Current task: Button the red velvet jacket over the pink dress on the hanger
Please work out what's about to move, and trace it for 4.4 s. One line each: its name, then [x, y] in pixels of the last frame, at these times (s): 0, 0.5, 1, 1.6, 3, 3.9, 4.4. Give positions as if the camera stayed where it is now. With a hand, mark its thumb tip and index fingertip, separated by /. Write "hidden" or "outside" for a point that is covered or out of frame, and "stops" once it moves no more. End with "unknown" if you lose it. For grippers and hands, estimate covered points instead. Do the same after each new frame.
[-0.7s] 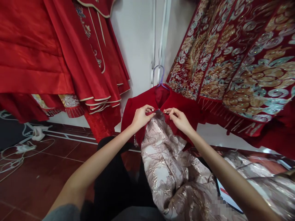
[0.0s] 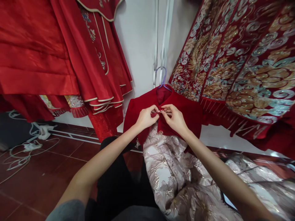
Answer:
red velvet jacket: [164, 110] [163, 113] [163, 115] [164, 115] [163, 118] stops
left hand: [157, 115]/[159, 113] [161, 115]/[160, 114] [161, 114]/[160, 115] [161, 128]/[161, 118] [144, 127]/[142, 123] [146, 123]/[145, 121] [151, 136]/[152, 131]
right hand: [163, 112]/[162, 109] [162, 113]/[162, 110] [162, 114]/[162, 109] [162, 136]/[159, 118] [148, 126]/[147, 123] [148, 121]/[146, 120] [172, 133]/[168, 130]

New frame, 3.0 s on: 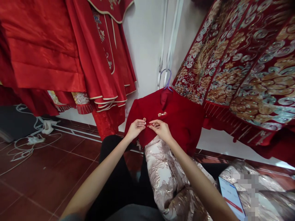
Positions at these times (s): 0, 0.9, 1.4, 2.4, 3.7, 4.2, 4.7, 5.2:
left hand: [146, 127]/[145, 123] [148, 123]/[147, 122] [153, 137]/[154, 132] [188, 165]/[185, 163] [147, 140]/[148, 142] [169, 163]/[171, 155] [150, 143]/[148, 138] [150, 142]/[150, 140]
right hand: [150, 126]/[150, 123] [150, 121]/[148, 120] [175, 134]/[170, 131] [191, 125]/[189, 125] [169, 131]/[172, 130] [154, 142]/[151, 139] stops

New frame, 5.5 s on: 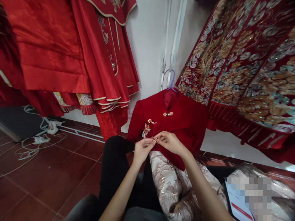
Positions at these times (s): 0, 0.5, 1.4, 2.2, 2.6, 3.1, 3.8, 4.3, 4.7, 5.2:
left hand: [155, 144]/[154, 141] [154, 144]/[154, 142] [155, 144]/[154, 142] [149, 124]/[151, 125] [152, 123]/[153, 123] [156, 122]/[150, 122] [172, 115]/[170, 114] [170, 114]/[169, 111] [170, 114]/[170, 114] [162, 115]/[158, 115]
right hand: [157, 140]/[154, 139] [156, 140]/[154, 140] [158, 142]/[156, 139] [166, 145]/[163, 143] [167, 144]/[164, 142] [169, 147]/[166, 145] [183, 131]/[180, 129] [175, 105]/[176, 100] [189, 114]/[188, 110] [162, 106]/[165, 103]

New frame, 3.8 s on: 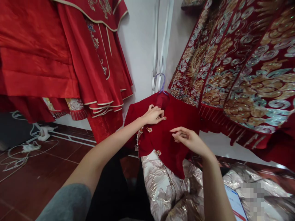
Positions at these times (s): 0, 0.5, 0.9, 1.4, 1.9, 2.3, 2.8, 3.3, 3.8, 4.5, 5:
red velvet jacket: [163, 129] [162, 128] [162, 130] [162, 128] [161, 107] [162, 107] [132, 139] stops
pink brocade dress: [162, 177] [162, 177] [162, 177] [162, 177] [163, 162] [164, 161] [163, 164] stops
left hand: [164, 118]/[162, 117] [162, 116]/[161, 114] [162, 117]/[162, 117] [154, 118]/[151, 118] [138, 110]/[142, 106] [137, 109]/[139, 108] [133, 103]/[134, 108] [124, 121]/[124, 124] [139, 107]/[140, 110] [140, 105]/[141, 108] [141, 107]/[143, 109]
right hand: [174, 134]/[171, 132] [165, 108]/[167, 103] [178, 117]/[178, 113] [153, 109]/[157, 106] [177, 119]/[185, 113] [187, 115]/[192, 109] [195, 109]/[194, 110] [196, 127]/[197, 129] [205, 131]/[206, 132] [212, 124]/[213, 124] [198, 106]/[196, 105]

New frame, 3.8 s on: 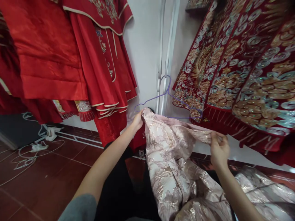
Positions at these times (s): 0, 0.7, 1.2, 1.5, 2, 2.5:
left hand: [144, 109]/[146, 112] [146, 107]/[147, 109] [146, 109]/[148, 111] [144, 108]/[146, 111] [148, 112]/[149, 113] [134, 114]/[133, 114]
right hand: [212, 133]/[214, 134] [220, 126]/[221, 126] [205, 108]/[203, 107] [230, 122]/[228, 120] [195, 105]/[193, 105] [193, 105]/[193, 107]

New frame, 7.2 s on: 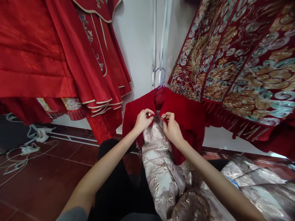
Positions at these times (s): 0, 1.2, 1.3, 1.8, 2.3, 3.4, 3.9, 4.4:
red velvet jacket: [165, 112] [164, 117] [164, 116] [164, 118] [162, 119] stops
left hand: [152, 118]/[155, 115] [158, 121]/[156, 118] [158, 120]/[156, 119] [157, 118]/[157, 120] [151, 131]/[154, 121] [157, 137]/[159, 135] [158, 149]/[161, 149] [149, 133]/[149, 128]
right hand: [164, 122]/[163, 116] [160, 116]/[158, 114] [160, 117]/[158, 114] [159, 118]/[160, 115] [159, 139]/[162, 127] [182, 124]/[181, 120] [154, 134]/[154, 129] [153, 131]/[153, 128]

